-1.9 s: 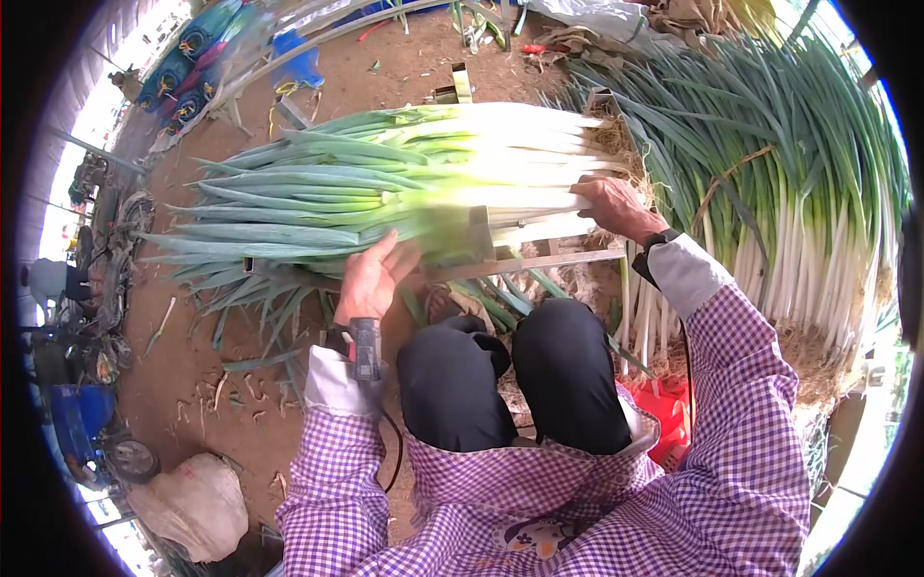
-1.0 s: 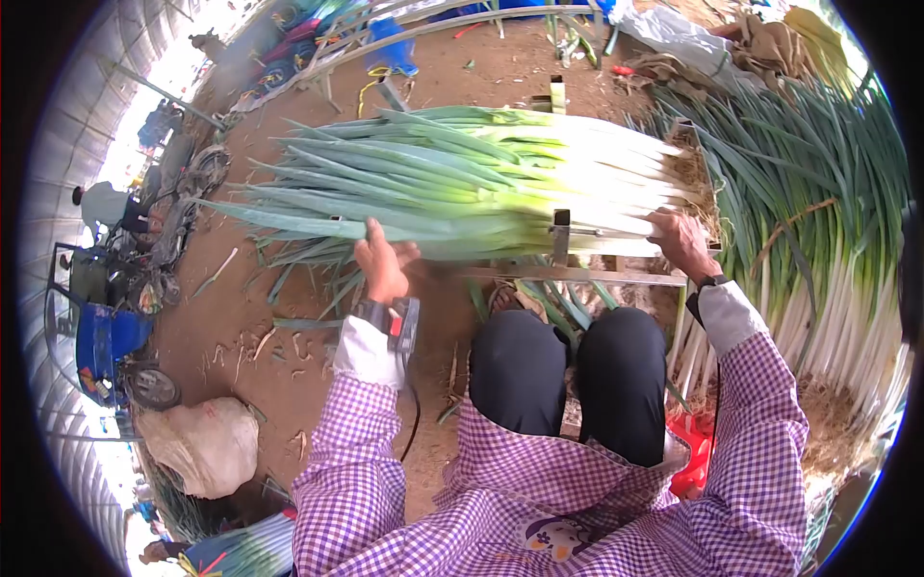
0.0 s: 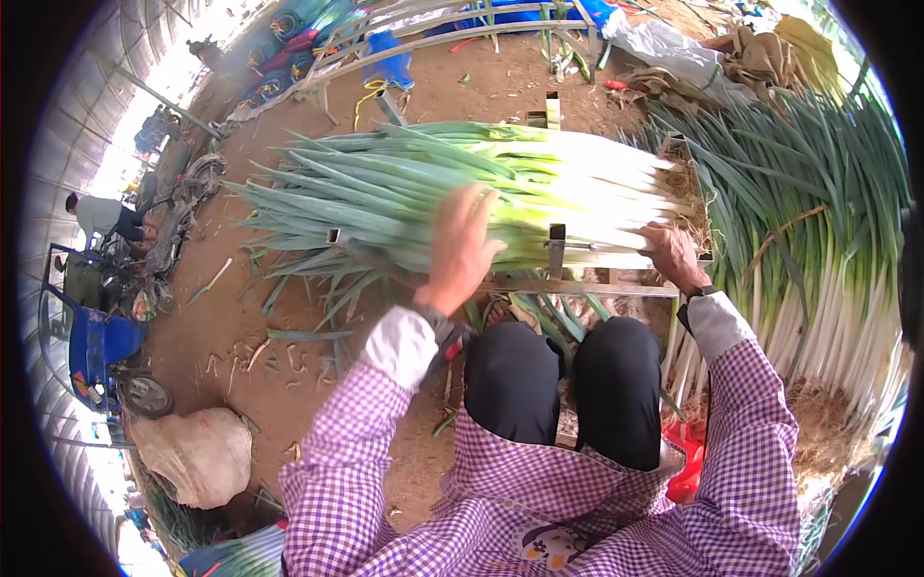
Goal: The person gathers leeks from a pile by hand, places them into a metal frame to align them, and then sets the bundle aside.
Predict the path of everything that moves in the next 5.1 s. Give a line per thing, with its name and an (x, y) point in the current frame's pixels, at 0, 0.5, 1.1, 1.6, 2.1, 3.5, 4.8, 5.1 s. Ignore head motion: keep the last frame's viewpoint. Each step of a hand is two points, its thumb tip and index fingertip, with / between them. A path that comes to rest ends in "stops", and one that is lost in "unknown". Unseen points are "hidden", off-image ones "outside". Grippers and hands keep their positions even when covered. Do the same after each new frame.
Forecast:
small bunch of leeks: (484, 235) (500, 234) (533, 223) (536, 226) (536, 226) (536, 226) hidden hidden
bunch of leeks: hidden hidden hidden (709, 303) (709, 303) (716, 292) (781, 449) (771, 504)
left hand: (502, 239)/(494, 198) (506, 243)/(505, 209) (518, 246)/(524, 212) (519, 235)/(533, 217) (527, 236)/(528, 214) (523, 238)/(532, 217) (736, 412)/(721, 427) (732, 453)/(742, 443)
right hand: (643, 250)/(629, 229) (641, 246)/(636, 233) (641, 249)/(643, 240) (641, 252)/(641, 237) (713, 350)/(723, 345) (696, 340)/(721, 319) (708, 542)/(722, 502) outside/(710, 554)

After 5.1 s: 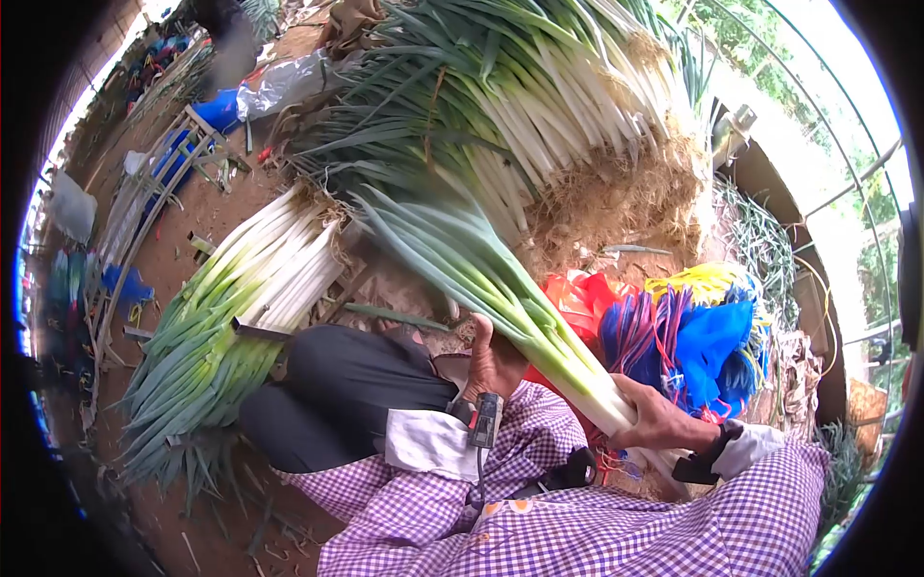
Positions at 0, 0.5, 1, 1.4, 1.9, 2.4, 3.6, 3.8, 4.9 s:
bunch of leeks: (527, 317) (523, 269) (499, 275) (513, 274) (522, 285) (456, 246) (81, 192) (68, 242) (192, 306)
left hand: (474, 318)/(509, 292) (534, 285)/(503, 238) (534, 320)/(526, 286) (546, 322)/(535, 296) (544, 329)/(537, 306) (516, 291)/(501, 266) (46, 199)/(63, 165) unknown
right hand: (608, 447)/(600, 383) (554, 384)/(565, 317) (511, 320)/(519, 266) (511, 308)/(527, 264) (518, 332)/(533, 296) (492, 308)/(500, 276) (257, 171)/(226, 115) (189, 186)/(155, 161) (276, 266)/(259, 244)

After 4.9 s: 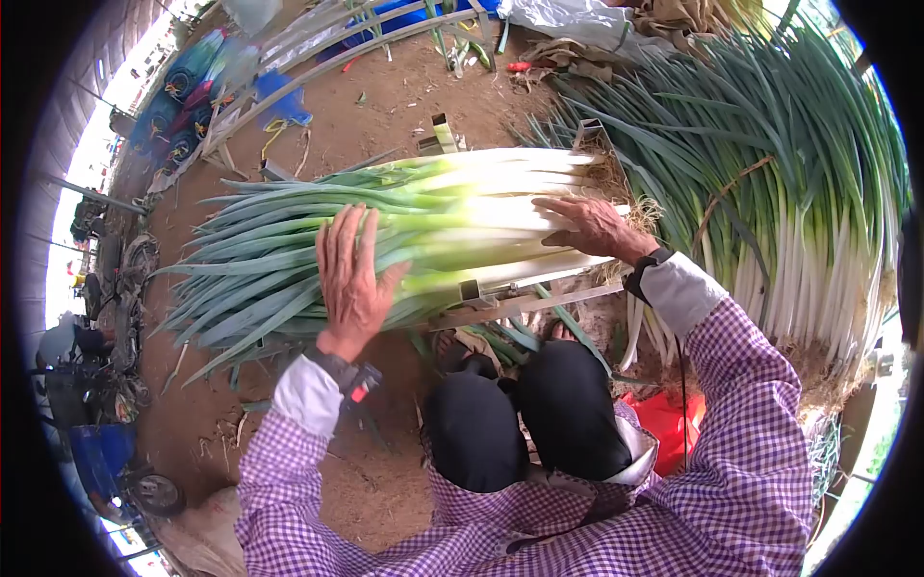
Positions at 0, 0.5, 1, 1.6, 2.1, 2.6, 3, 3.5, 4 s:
bunch of leeks: (426, 238) (412, 234) (420, 243) (448, 229) (460, 237) (460, 237) (460, 237) hidden hidden
left hand: (404, 263)/(378, 211) (387, 229)/(371, 177) (387, 250)/(368, 231) (385, 245)/(369, 231) (386, 250)/(378, 228) (395, 250)/(384, 224) (396, 251)/(383, 226) (389, 253)/(377, 227) (396, 249)/(381, 225)
right hand: (547, 245)/(536, 202) (545, 242)/(535, 208) (551, 253)/(539, 218) (530, 240)/(532, 213) (529, 246)/(530, 219) (529, 246)/(531, 218) (645, 281)/(660, 235) (874, 290)/(886, 278) (891, 258)/(901, 249)

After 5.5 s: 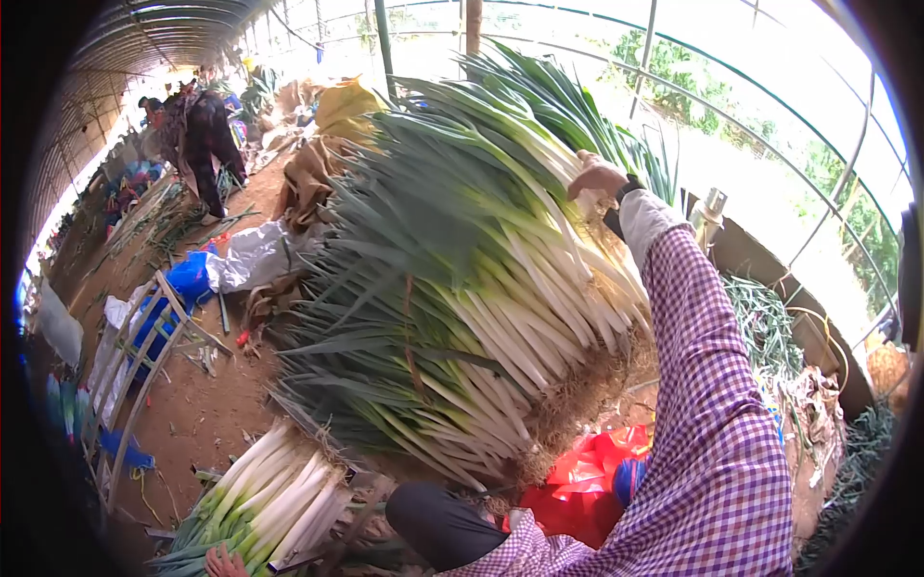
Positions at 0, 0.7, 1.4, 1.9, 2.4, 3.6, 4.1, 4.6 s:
bunch of leeks: (527, 140) (512, 132) (470, 88) (171, 108) hidden (219, 519) stops
left hand: (237, 562)/(222, 550) (239, 568)/(226, 552) (239, 556)/(224, 548) (238, 554)/(224, 549) (236, 557)/(221, 551) (200, 555)/(207, 555) (200, 499)/(191, 489) (209, 517)/(203, 521)
right hand: (571, 198)/(579, 155) (559, 195)/(574, 153) (581, 121)/(567, 62) (247, 25)/outside unknown

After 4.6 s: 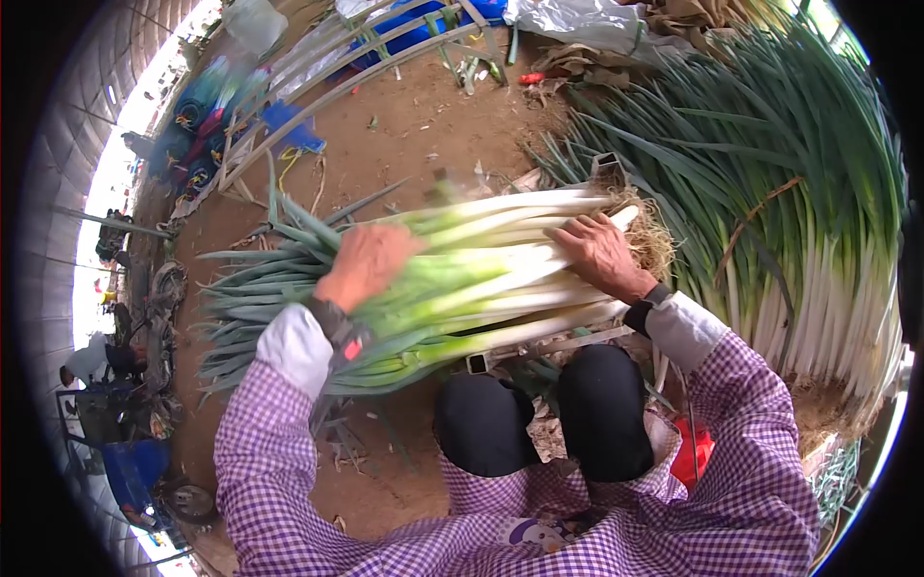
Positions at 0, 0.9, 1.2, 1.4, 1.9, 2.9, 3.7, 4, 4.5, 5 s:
bunch of leeks: (433, 260) (414, 269) (430, 263) (431, 258) (430, 260) (416, 250) (445, 236) (449, 232) (443, 227) (434, 233)
left hand: (421, 248)/(400, 248) (305, 270)/(285, 274) (280, 248)/(260, 238) (348, 298)/(328, 259) (367, 313)/(378, 290) (368, 260)/(364, 244) (371, 228)/(367, 232) (369, 229)/(364, 234) (367, 235)/(362, 208) (364, 231)/(365, 214)
right hand: (567, 260)/(553, 233) (559, 269)/(547, 239) (564, 264)/(551, 233) (565, 262)/(553, 230) (565, 263)/(542, 220) (556, 236)/(554, 222) (569, 219)/(572, 197) (590, 198)/(589, 192) (584, 194)/(595, 187) (588, 189)/(594, 187)

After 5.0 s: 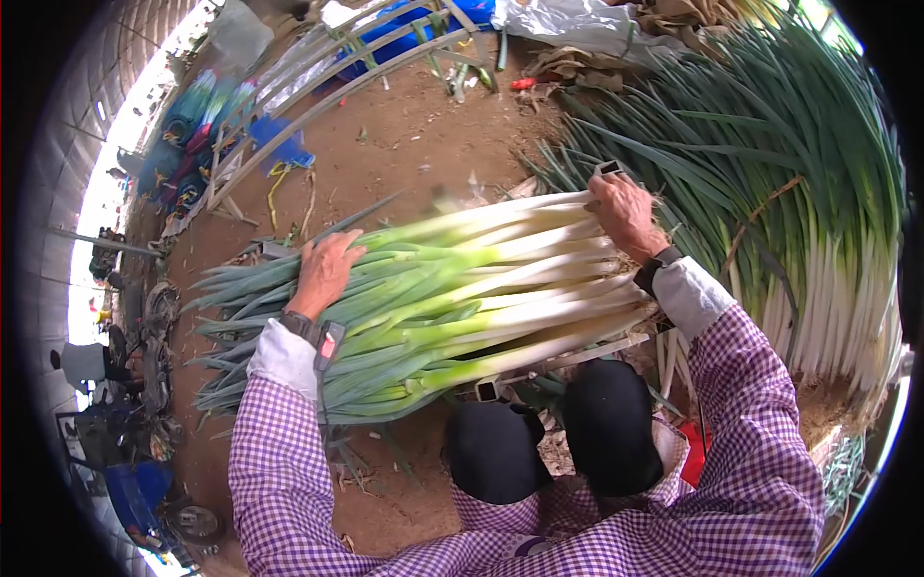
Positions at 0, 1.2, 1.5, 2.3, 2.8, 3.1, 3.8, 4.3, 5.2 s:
bunch of leeks: (433, 252) (445, 244) (426, 255) (427, 259) (426, 258) (411, 260) (447, 258) (439, 268) (456, 261)
left hand: (358, 253)/(358, 234) (365, 251)/(362, 233) (364, 251)/(354, 225) (376, 271)/(367, 234) (378, 254)/(371, 245) (376, 254)/(361, 226) (380, 256)/(369, 224) (400, 328)/(398, 296) (408, 297)/(391, 248)
right hand: (592, 200)/(597, 198) (588, 199)/(587, 200) (561, 242)/(560, 226) (551, 229)/(558, 220) (554, 226)/(565, 221) (547, 225)/(542, 202) (559, 259)/(556, 223) (578, 259)/(579, 250) (597, 233)/(601, 226)

